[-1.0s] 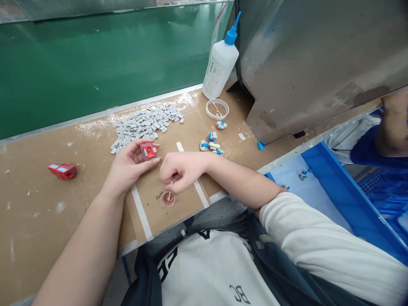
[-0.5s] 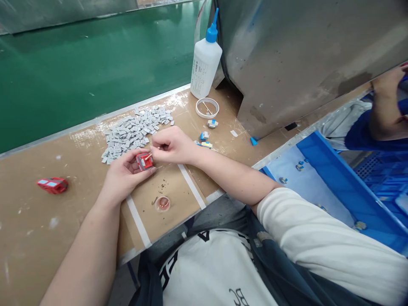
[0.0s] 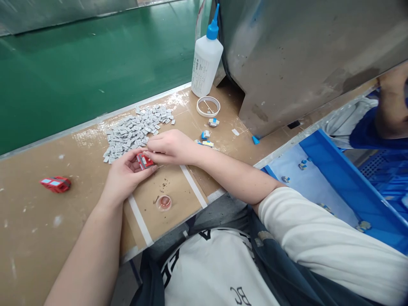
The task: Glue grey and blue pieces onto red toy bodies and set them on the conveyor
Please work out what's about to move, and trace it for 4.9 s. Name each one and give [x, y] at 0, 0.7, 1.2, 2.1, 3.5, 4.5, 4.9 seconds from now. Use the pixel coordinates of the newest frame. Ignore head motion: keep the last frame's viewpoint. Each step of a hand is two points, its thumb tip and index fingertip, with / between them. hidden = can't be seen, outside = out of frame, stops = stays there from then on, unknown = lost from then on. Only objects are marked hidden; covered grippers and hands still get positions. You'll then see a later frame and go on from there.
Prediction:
red toy body: [145, 160] [143, 159] [142, 159] [145, 162] [145, 163] [135, 157] [127, 157]
thin glue applicator stick: [146, 154] [160, 194] [161, 202] [147, 155] [147, 156] [164, 200] [164, 200]
left hand: [159, 170]/[151, 153] [158, 168]/[146, 151] [157, 166]/[145, 151] [159, 167]/[148, 157] [161, 167]/[147, 158] [152, 161]/[143, 147] [143, 159]/[135, 143]
right hand: [141, 154]/[157, 157] [147, 194]/[168, 186] [155, 206]/[171, 203] [138, 146]/[164, 151] [137, 147]/[163, 152] [193, 139]/[195, 137] [178, 123]/[175, 114]

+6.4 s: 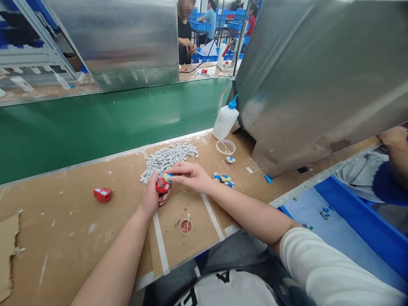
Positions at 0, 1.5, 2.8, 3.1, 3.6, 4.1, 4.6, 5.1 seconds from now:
red toy body: [162, 186] [172, 194] [173, 204] [174, 206] [177, 212] [181, 222] [180, 213] [178, 207]
blue and yellow toy head piece: [167, 177] [170, 183] [172, 194] [174, 196] [176, 200] [178, 208] [177, 200] [176, 194]
left hand: [157, 167]/[165, 193] [174, 198]/[165, 188] [178, 209]/[165, 204] [181, 211]/[167, 204] [185, 217]/[172, 205] [186, 216]/[175, 209] [188, 214]/[174, 205] [188, 208]/[169, 205]
right hand: [170, 180]/[163, 174] [171, 201]/[171, 184] [170, 215]/[184, 197] [171, 215]/[185, 197] [176, 225]/[185, 199] [184, 229]/[188, 201] [179, 225]/[185, 198] [173, 215]/[181, 196]

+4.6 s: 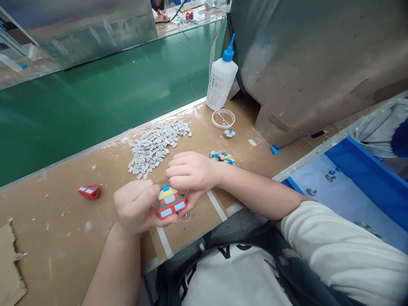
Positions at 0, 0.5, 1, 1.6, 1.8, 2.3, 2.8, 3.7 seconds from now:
red toy body: [171, 207] [168, 200] [153, 173] [135, 100] [116, 109] [65, 167] [101, 166] [152, 165]
blue and yellow toy head piece: [167, 193] [165, 186] [153, 162] [129, 98] [112, 111] [74, 184] [111, 180] [156, 171]
left hand: [178, 212]/[162, 200] [177, 204]/[157, 200] [157, 174]/[147, 157] [146, 163]/[145, 153] [147, 164]/[148, 158] [154, 164]/[155, 164] unknown
right hand: [174, 218]/[179, 187] [165, 210]/[174, 185] [154, 178]/[154, 173] [134, 107]/[133, 101] [118, 114]/[111, 107] [80, 171]/[71, 170] [120, 170]/[101, 174] [213, 200]/[206, 200]

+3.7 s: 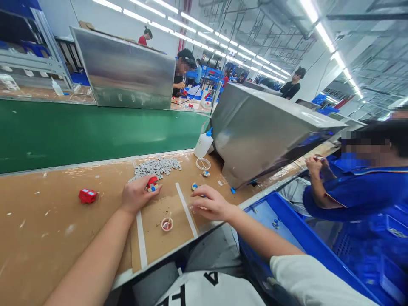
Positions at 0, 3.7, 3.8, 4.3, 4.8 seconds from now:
red toy body: [152, 182] [148, 182] [147, 181] [144, 187] [141, 188]
blue and yellow toy head piece: [154, 187] [148, 188] [148, 186] [145, 193] [142, 194]
left hand: [159, 183]/[155, 178] [158, 184]/[154, 181] [158, 183]/[154, 181] [159, 186]/[155, 184] [158, 188]/[152, 186]
right hand: [194, 209]/[190, 206] [180, 276]/[176, 265] [175, 223]/[170, 223] [146, 208]/[141, 173] [143, 203]/[140, 178]

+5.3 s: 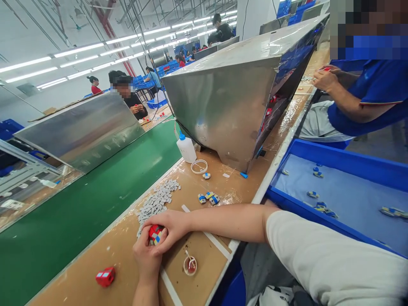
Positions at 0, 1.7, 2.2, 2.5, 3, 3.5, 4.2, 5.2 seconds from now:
red toy body: [154, 231] [155, 162] [152, 158] stops
red toy body: [106, 276] [106, 276] [106, 276] [103, 293] [148, 230] [154, 229] [160, 230] [168, 228]
blue and yellow toy head piece: [157, 239] [150, 161] [151, 154] stops
left hand: [163, 228]/[157, 227] [161, 220]/[157, 219] [162, 221]/[166, 213] unknown
right hand: [155, 257]/[141, 233] [134, 167]/[140, 167] unknown

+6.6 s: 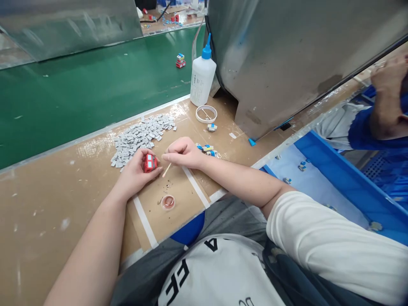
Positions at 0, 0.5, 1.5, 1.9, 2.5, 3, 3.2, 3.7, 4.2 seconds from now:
red toy body: [150, 162] [151, 164] [152, 164] [138, 155] [122, 153] [119, 149] [122, 152] [134, 156] [136, 156]
thin glue applicator stick: [167, 169] [161, 158] [162, 158] [172, 201] [167, 199] stops
small grey plastic piece: hidden hidden hidden hidden hidden hidden [149, 138] [141, 150] [140, 154]
left hand: [164, 168]/[155, 157] [166, 169]/[159, 158] [166, 169]/[159, 160] [156, 156]/[144, 147] [140, 152]/[127, 144] [138, 149]/[126, 142] [140, 151]/[127, 142] [147, 155]/[137, 149] [146, 156]/[138, 150]
right hand: [159, 158]/[181, 158] [157, 146]/[177, 152] [156, 146]/[176, 153] [158, 201]/[179, 188] [150, 143]/[152, 143] [149, 145]/[151, 144] [145, 139]/[145, 138] [140, 152]/[142, 150] [141, 154]/[141, 155]

